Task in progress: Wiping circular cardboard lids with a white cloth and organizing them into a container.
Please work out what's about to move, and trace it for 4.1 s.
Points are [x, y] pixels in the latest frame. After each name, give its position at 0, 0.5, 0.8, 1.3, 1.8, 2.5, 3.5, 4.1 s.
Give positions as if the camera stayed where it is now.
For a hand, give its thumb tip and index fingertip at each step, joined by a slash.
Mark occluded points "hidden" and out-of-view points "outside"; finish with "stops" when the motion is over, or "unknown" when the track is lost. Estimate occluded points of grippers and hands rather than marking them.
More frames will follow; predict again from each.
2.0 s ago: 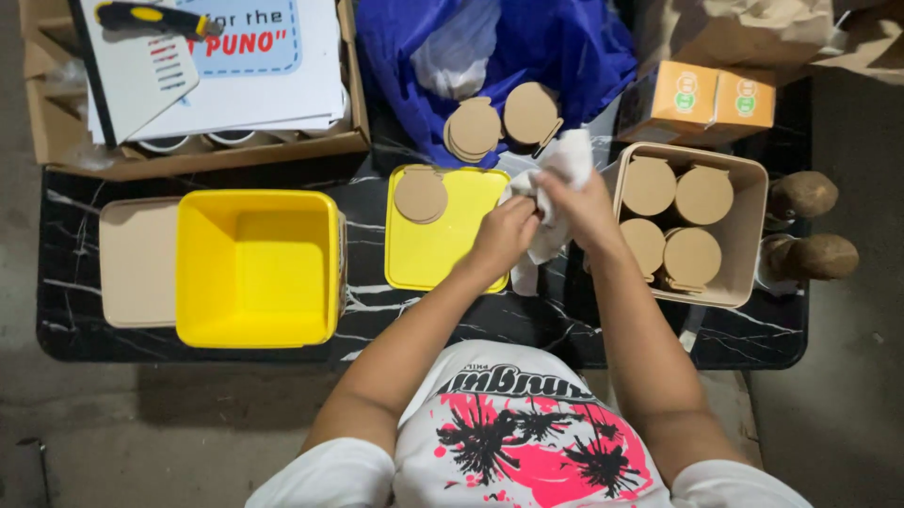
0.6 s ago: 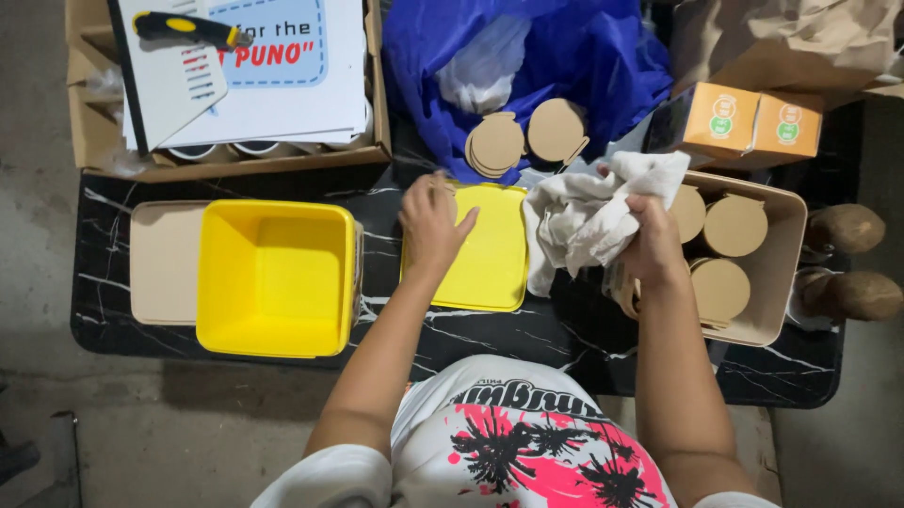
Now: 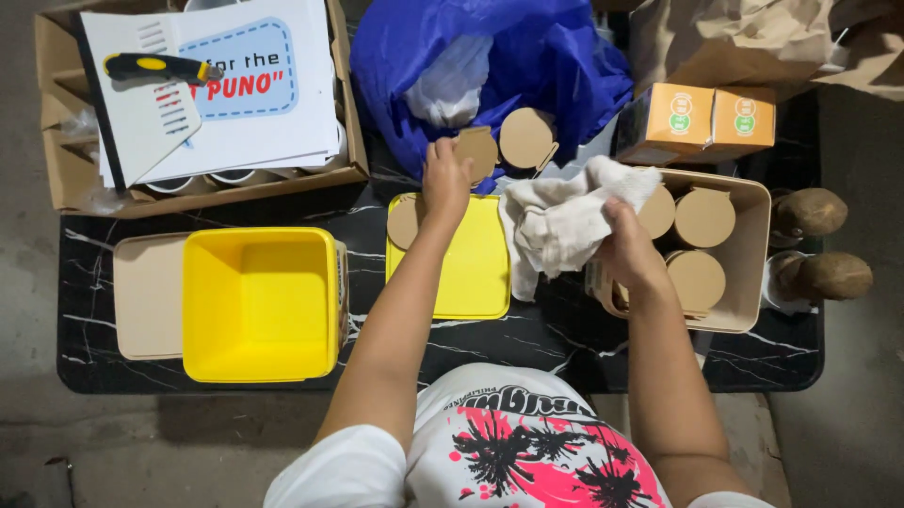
white cloth: [568, 217] [562, 190] [559, 191] [550, 188] [561, 188] [579, 196] [549, 200] [558, 198]
left hand: [473, 164]/[453, 146] [547, 225]/[550, 205] [541, 226]/[541, 206] [538, 234]/[541, 230] [556, 233]/[554, 213] [557, 220]/[558, 225] [528, 227]/[522, 226] [529, 222]/[526, 220]
right hand: [612, 202]/[589, 192] [583, 187]/[567, 184] [555, 196]/[578, 162] [563, 186]/[584, 167] [597, 185]/[572, 188] [576, 190]/[574, 187] [538, 208]/[538, 194] [551, 210]/[548, 196]

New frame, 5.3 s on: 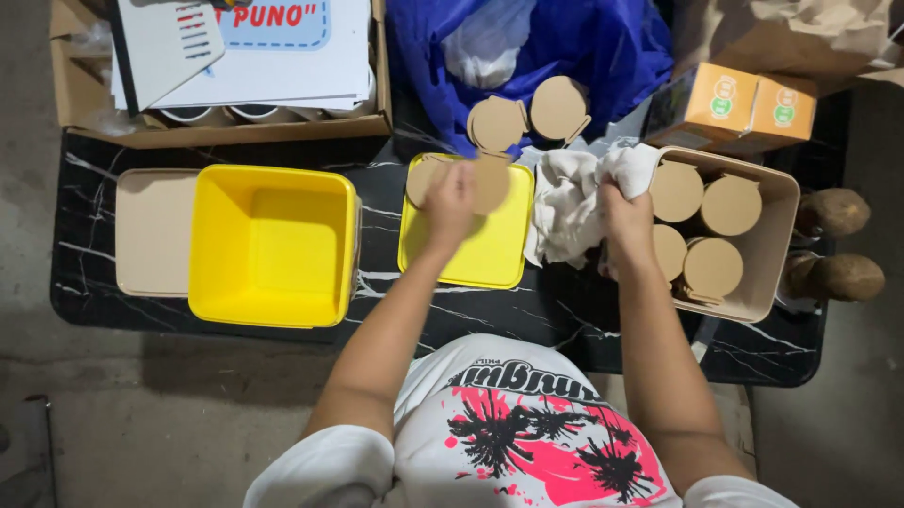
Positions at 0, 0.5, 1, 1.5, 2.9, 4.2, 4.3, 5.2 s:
white cloth: [582, 195] [571, 195] [571, 197] [578, 194] [595, 165] [599, 172] [599, 173] [604, 202]
round tan lid: [483, 183] [434, 180] stops
round tan lid: [496, 123] [496, 123] [496, 123] [498, 121] [587, 195] hidden hidden [487, 164]
left hand: [468, 167]/[468, 168] [452, 190]/[411, 151] [472, 196]/[444, 145] [497, 148]/[472, 113] [578, 210]/[580, 185] [562, 213]/[568, 204] [568, 213]/[573, 204] [467, 151]/[469, 150]
right hand: [604, 183]/[602, 177] [587, 178]/[584, 168] [594, 174]/[584, 171] [600, 181]/[603, 180] [620, 156]/[602, 155] [600, 175]/[589, 163] [595, 169]/[600, 159] [632, 173]/[636, 166]

